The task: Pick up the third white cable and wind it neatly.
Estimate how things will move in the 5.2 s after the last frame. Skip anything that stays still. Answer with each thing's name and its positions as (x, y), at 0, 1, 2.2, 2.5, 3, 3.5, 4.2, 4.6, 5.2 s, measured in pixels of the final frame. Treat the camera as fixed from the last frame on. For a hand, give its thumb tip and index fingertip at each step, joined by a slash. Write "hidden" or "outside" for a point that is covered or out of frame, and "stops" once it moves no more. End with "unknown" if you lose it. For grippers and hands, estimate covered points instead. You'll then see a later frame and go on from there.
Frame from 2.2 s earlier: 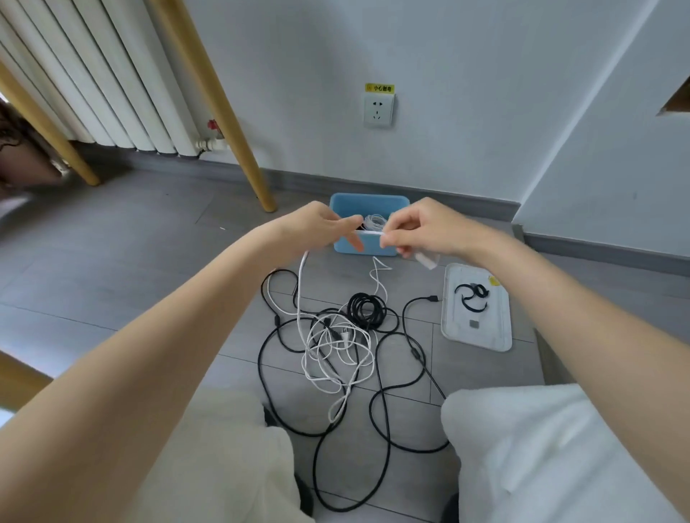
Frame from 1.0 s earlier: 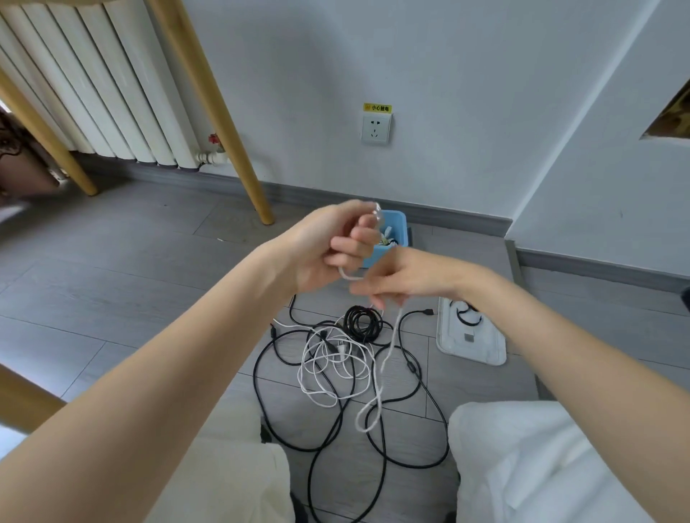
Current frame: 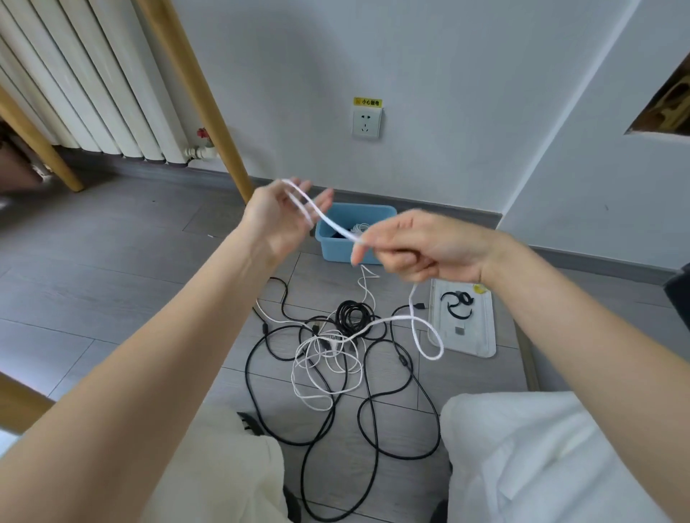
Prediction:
white power cable: (329, 221) (315, 212) (278, 203) (360, 240) (323, 245) (354, 252) (310, 208) (333, 220) (309, 272)
left hand: (291, 180)/(314, 174) (273, 194)/(294, 190) (251, 174)/(276, 168) (386, 206)/(423, 222) (256, 229)/(269, 220) (379, 220)/(413, 234) (294, 172)/(320, 174) (343, 186)/(382, 200) (323, 254)/(323, 268)
right hand: (363, 242)/(353, 265) (378, 237)/(352, 243) (363, 268)/(352, 286) (360, 292)/(390, 303) (381, 196)/(362, 224) (361, 294)/(391, 307) (345, 251)/(309, 237) (332, 278)/(381, 307) (342, 235)/(381, 239)

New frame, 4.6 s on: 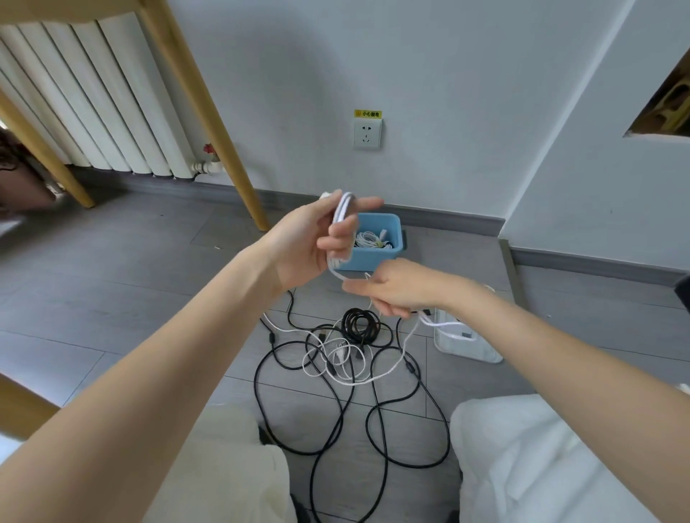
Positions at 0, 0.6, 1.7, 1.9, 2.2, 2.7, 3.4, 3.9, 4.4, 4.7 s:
white power cable: (339, 229) (315, 281) (326, 296) (289, 249) (290, 210) (318, 290) (346, 238) (309, 246) (282, 225) (341, 249)
left hand: (347, 196)/(385, 209) (329, 262)/(329, 277) (343, 267)/(355, 291) (280, 226)/(300, 224) (281, 177)/(313, 181) (337, 260)/(343, 284) (363, 207)/(393, 232) (314, 237)/(307, 254) (278, 201)/(298, 207) (360, 218)/(387, 246)
right hand: (338, 286)/(386, 313) (347, 243)/(385, 247) (369, 261)/(374, 263) (310, 286)/(283, 274) (316, 321)/(344, 364) (353, 259)/(370, 273) (380, 266)/(403, 278) (357, 228)/(355, 234) (342, 280)/(328, 308) (352, 294)/(384, 324)

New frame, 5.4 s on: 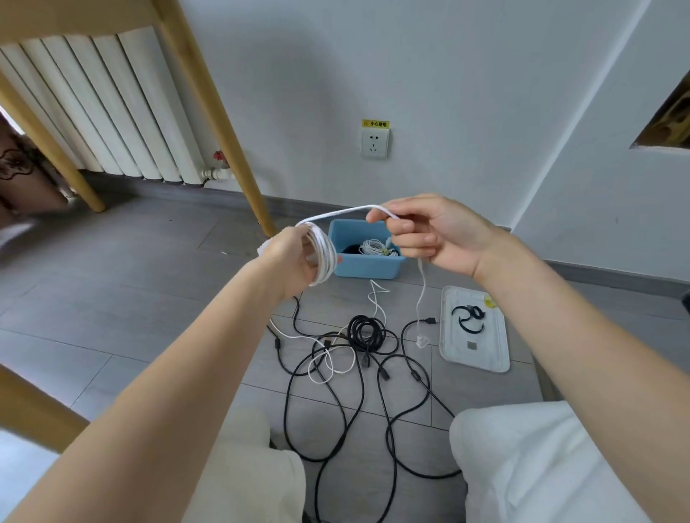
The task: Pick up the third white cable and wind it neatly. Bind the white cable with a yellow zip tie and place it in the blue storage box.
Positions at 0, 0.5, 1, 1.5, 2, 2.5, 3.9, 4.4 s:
white power cable: (319, 253) (317, 200) (339, 310) (294, 226) (348, 308) (343, 248) (449, 277) (427, 308)
black cable tie: (470, 329) (470, 329) (470, 329) (470, 329) (470, 329) (470, 329) (470, 329) (461, 315)
left hand: (312, 228)/(321, 234) (271, 157)/(332, 172) (365, 274)/(371, 328) (273, 206)/(298, 200) (386, 280)/(388, 334) (337, 194)/(365, 224) (463, 268)/(454, 280) (434, 295)/(432, 301)
right hand: (388, 205)/(371, 222) (357, 273)/(397, 299) (380, 250)/(405, 270) (376, 290)/(352, 310) (385, 288)/(435, 284) (372, 268)/(363, 266) (452, 284)/(446, 285) (459, 322)/(461, 329)

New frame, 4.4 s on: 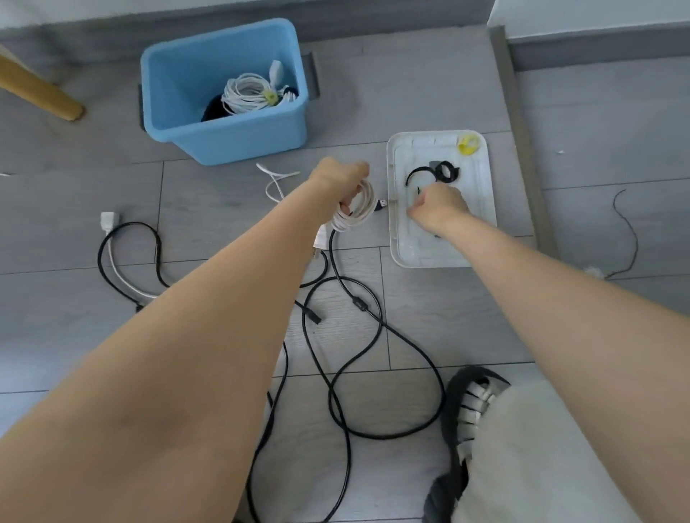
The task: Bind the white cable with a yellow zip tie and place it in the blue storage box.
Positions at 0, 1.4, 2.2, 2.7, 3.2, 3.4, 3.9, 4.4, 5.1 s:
white power cable: (354, 205) (386, 206) (236, 179) hidden hidden hidden hidden hidden hidden
yellow cable tie: (468, 143) hidden (227, 105) hidden hidden hidden hidden hidden hidden
black cable tie: (418, 194) (428, 242) stops
left hand: (363, 173)/(358, 190) (403, 178)/(390, 192) (237, 73)/(246, 138) unknown
right hand: (416, 208)/(421, 221) (453, 165)/(463, 156) (275, 126)/(253, 128) unknown

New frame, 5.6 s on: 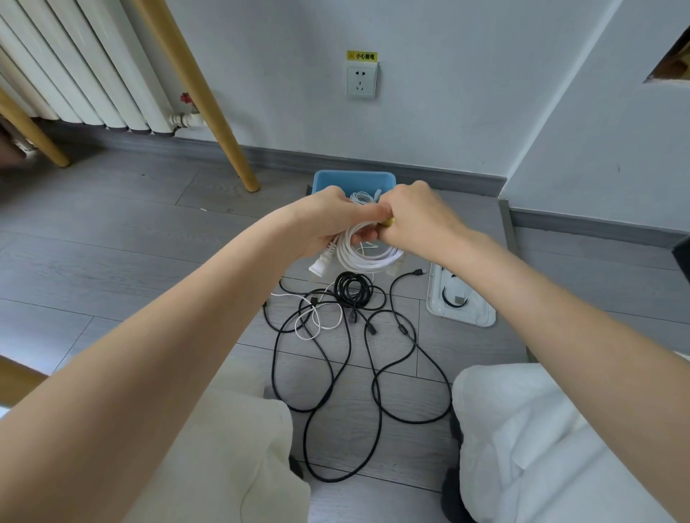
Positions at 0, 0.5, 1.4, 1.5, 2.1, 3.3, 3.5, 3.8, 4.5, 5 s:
white power cable: (369, 244) (367, 251) (367, 252) (371, 251) (393, 221) (364, 214) (361, 223) (366, 216) (361, 227) (358, 262)
yellow cable tie: (388, 222) (394, 222) (397, 210) (401, 207) (410, 189) (356, 195) (362, 191) (370, 185) (373, 201) (366, 230)
left hand: (391, 214)/(379, 228) (393, 225)/(389, 233) (382, 218)/(389, 228) (386, 214)/(392, 226) (405, 202)/(400, 194) (350, 206)/(361, 208) (363, 208)/(368, 208) (364, 200)/(377, 201) (367, 207)/(373, 189) (365, 227)/(357, 245)
right hand: (366, 229)/(380, 227) (369, 236)/(388, 223) (386, 212)/(396, 206) (390, 206)/(399, 199) (392, 188)/(400, 188) (356, 201)/(361, 200) (360, 192)/(367, 192) (369, 178)/(379, 180) (368, 180)/(370, 188) (368, 235)/(368, 228)

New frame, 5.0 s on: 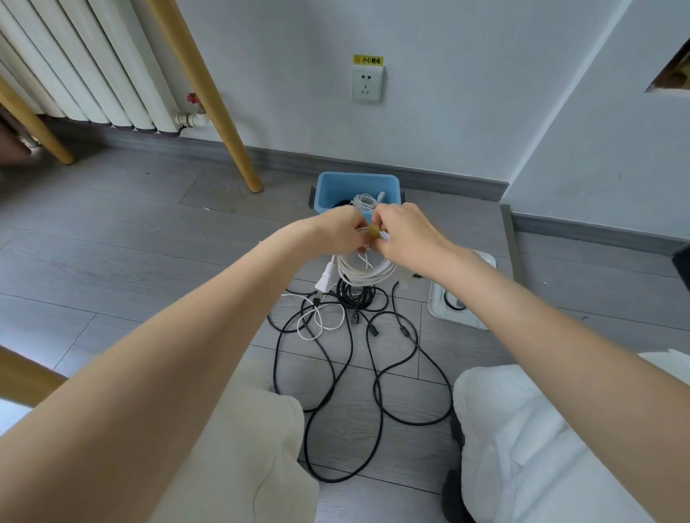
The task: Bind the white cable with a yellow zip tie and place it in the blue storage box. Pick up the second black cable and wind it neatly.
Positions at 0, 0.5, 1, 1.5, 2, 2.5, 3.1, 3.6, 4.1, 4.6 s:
white power cable: (364, 262) (378, 259) (351, 179) (333, 206) (333, 206) (330, 207) (341, 204) stops
yellow cable tie: (373, 231) (388, 243) hidden hidden hidden hidden (348, 207) (348, 207) (348, 207) hidden
coiled black cable: (356, 293) (356, 293) (356, 293) (356, 293) (356, 294) (356, 291) (356, 291) (358, 296) (353, 226) (347, 218)
left hand: (372, 227)/(364, 245) (352, 230)/(355, 234) (331, 213)/(339, 219) (329, 244)/(335, 249) (340, 288)/(338, 281) (326, 221)/(323, 211) (337, 240)/(340, 233) (350, 297)/(343, 288) (349, 229)/(343, 232) (357, 210)/(340, 208)
right hand: (376, 235)/(376, 228) (384, 247)/(390, 241) (358, 184)/(367, 186) (357, 203)/(356, 202) (360, 285)/(359, 279) (323, 214)/(323, 201) (357, 212)/(349, 211) (365, 285)/(359, 283) (370, 210)/(359, 209) (376, 182)/(372, 191)

